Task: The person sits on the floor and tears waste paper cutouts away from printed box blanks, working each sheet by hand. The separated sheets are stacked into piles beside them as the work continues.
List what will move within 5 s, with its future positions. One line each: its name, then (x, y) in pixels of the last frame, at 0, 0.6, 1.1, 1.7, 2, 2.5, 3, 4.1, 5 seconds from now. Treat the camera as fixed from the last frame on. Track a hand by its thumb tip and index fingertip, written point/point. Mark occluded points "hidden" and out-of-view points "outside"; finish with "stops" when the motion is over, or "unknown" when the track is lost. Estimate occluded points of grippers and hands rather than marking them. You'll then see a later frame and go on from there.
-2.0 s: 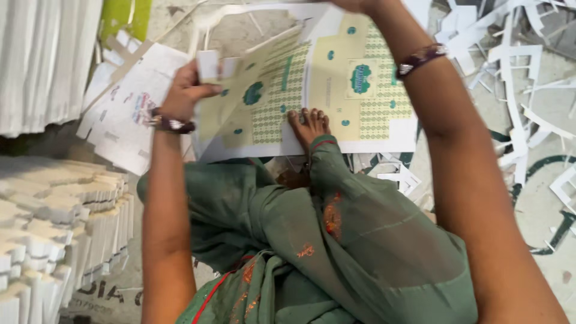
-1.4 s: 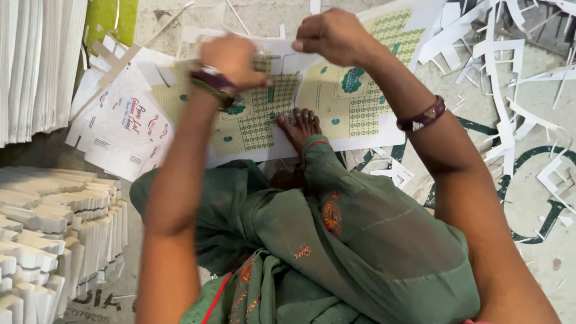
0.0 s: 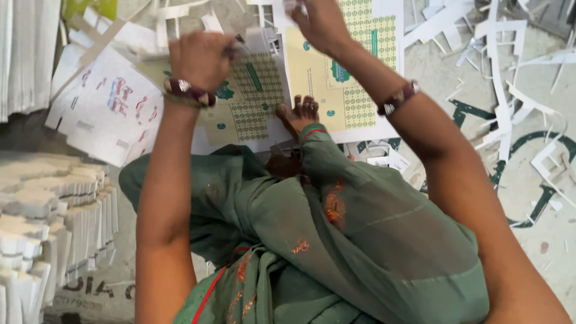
yellow-green printed box blank stack: (229, 95) (223, 44) (230, 31) (237, 55) (240, 42) (247, 36) (264, 26) (238, 28) (220, 19)
white waste paper frame: (279, 140) (255, 102) (231, 85) (240, 109) (240, 104) (243, 100) (241, 95) (229, 93) (227, 82)
left hand: (227, 52)/(234, 49) (176, 33)/(137, 31) (251, 81)/(248, 71) (262, 106)/(259, 95) (261, 102)/(258, 93) (265, 98)/(265, 88) (274, 97)/(271, 84) (248, 90)/(244, 80) (248, 93)/(240, 75)
right hand: (287, 10)/(291, 4) (241, 38)/(241, 45) (260, 29)/(258, 37) (268, 72)/(267, 78) (271, 70)/(270, 73) (281, 64)/(281, 66) (291, 73)/(286, 83) (260, 67)/(261, 74) (266, 6)/(272, 3)

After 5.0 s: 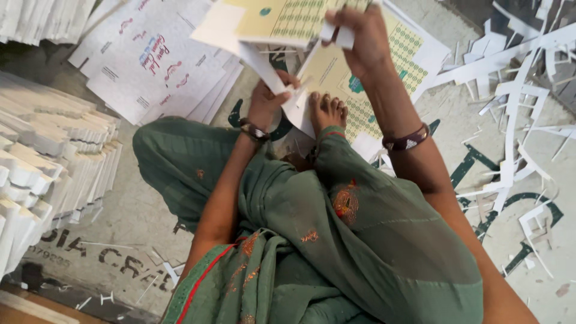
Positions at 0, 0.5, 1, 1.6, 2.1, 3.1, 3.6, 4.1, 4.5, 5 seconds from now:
yellow-green printed box blank stack: (288, 16) (330, 4) (320, 43) (325, 54) (321, 56) (321, 60) (372, 63) outside outside outside
white waste paper frame: (270, 76) (284, 98) (259, 44) (267, 52) (261, 42) (277, 78) (254, 89) (261, 100) stops
left hand: (287, 92)/(284, 74) (235, 25)/(247, 30) (266, 59)/(262, 57) (274, 69)/(272, 68) (194, 44)/(238, 15) (281, 36)/(290, 43) (172, 32)/(175, 31) (234, 76)/(219, 42) outside outside
right hand: (337, 17)/(342, 16) (329, 93)/(323, 95) (322, 19)/outside (326, 41)/(345, 18) (319, 30)/(338, 20) (319, 67)/(324, 51) (374, 22)/(398, 10) outside outside (286, 83)/(268, 68)

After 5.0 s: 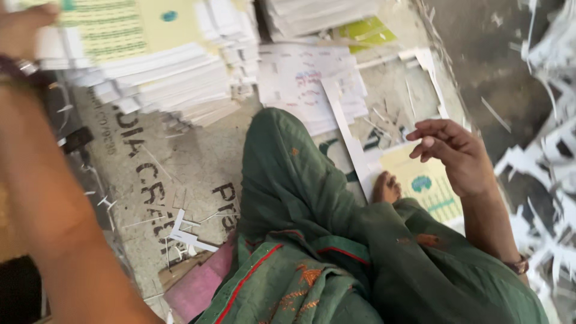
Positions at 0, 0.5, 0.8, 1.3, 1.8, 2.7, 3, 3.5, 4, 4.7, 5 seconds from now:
yellow-green printed box blank stack: (421, 184) (421, 184) (423, 188) (440, 190) (433, 201) (443, 204) (432, 189) (421, 185) (421, 173) (415, 169) (410, 170)
white waste paper frame: (356, 148) (356, 148) (356, 148) (361, 135) (410, 123) (457, 170) (462, 149) (470, 116) (471, 119) (459, 106) (420, 103)
left hand: (55, 36)/(41, 31) (302, 84)/(305, 69) (410, 154)/(411, 135) (440, 156)/(439, 151) (410, 184)/(419, 173) (427, 196)/(435, 191) (420, 163)/(430, 154) (406, 145)/(409, 134) (397, 132)/(403, 123) (399, 130)/(395, 128) (398, 131)/(395, 127)
right hand: (426, 142)/(418, 128) (488, 181)/(487, 177) (466, 172)/(477, 163) (483, 163)/(477, 167) (447, 174)/(434, 181) (489, 176)/(474, 179) unknown

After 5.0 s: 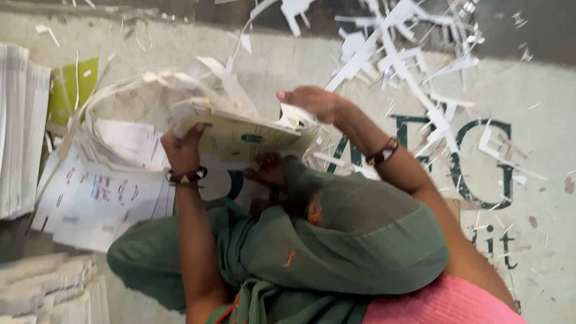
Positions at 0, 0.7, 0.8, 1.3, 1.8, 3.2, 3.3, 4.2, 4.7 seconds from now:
yellow-green printed box blank stack: (248, 135) (227, 120) (233, 126) (215, 145) (226, 141) (216, 137) (213, 139) (236, 143) (249, 121)
white waste paper frame: (180, 86) (174, 78) (190, 76) (225, 111) (243, 109) (234, 106) (235, 108) (327, 100) (299, 94)
left hand: (202, 123)/(199, 121) (277, 122)/(266, 102) (272, 127)/(264, 117) (266, 175)/(276, 138) (270, 150)/(280, 126) (270, 143)/(282, 131) (270, 152)/(281, 142) (280, 173)/(290, 142) (258, 141)/(267, 113)
right hand: (284, 85)/(291, 104) (323, 89)/(312, 95) (322, 90)/(312, 100) (299, 101)/(291, 119) (310, 116)/(296, 121) (299, 114)/(289, 123) (294, 122)/(282, 129) (338, 59)/(332, 64) (288, 134)/(285, 115)

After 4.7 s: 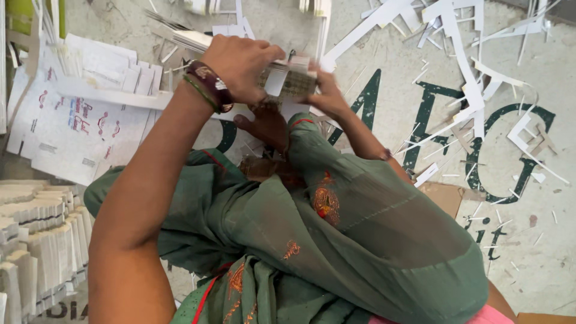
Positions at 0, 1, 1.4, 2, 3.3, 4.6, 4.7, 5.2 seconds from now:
yellow-green printed box blank stack: (252, 63) (257, 19) (266, 29) (260, 22) (290, 24) (279, 15) (281, 21) outside
white waste paper frame: (320, 36) (206, 88) (224, 92) (227, 94) (224, 77) (201, 71) (202, 71) (195, 54)
left hand: (259, 91)/(275, 57) (229, 80)/(225, 70) (255, 90)/(252, 77) (242, 118)/(241, 91) (213, 93)/(227, 90) (176, 65)/(186, 48) (183, 66)/(190, 50) (174, 56)/(183, 42)
right hand: (298, 85)/(298, 61) (259, 47)/(254, 50) (266, 60)/(266, 53) (265, 50)/(263, 45) (304, 63)/(304, 61) (309, 71)/(303, 71) (310, 74)/(303, 73) (320, 58)/(312, 50)

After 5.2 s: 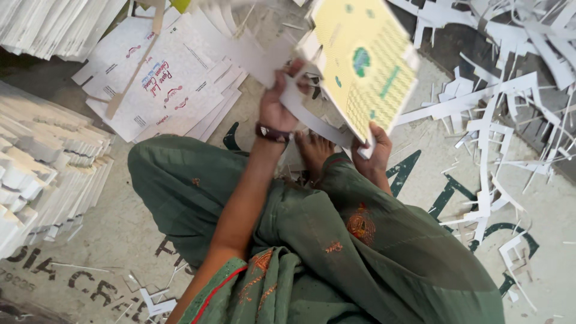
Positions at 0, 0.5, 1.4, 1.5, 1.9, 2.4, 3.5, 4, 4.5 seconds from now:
yellow-green printed box blank stack: (362, 65) outside outside outside hidden hidden hidden hidden hidden
white waste paper frame: (279, 76) (270, 112) (274, 130) (276, 128) (287, 129) (301, 66) hidden hidden hidden
white box blanks with red lettering: (167, 79) (167, 79) (167, 79) (167, 79) (167, 79) (167, 79) (189, 67) (217, 63) (274, 48)
long notched white paper strip: (468, 99) (468, 99) (468, 99) (468, 99) (451, 60) (381, 29) hidden hidden hidden
left hand: (272, 74)/(284, 67) (258, 80)/(262, 78) (252, 91)/(253, 93) (244, 85)/(240, 89) (247, 38)/(223, 25) (328, 78)/(321, 64) (160, 98)/(121, 114) (188, 89)/(168, 80) (203, 59)/(174, 30)
right hand: (376, 124)/(370, 115) (447, 9)/outside outside (383, 37)/(396, 45) (371, 52)/(393, 57) (292, 65)/(305, 46) outside (253, 29)/(270, 14) (340, 38)/(340, 14)

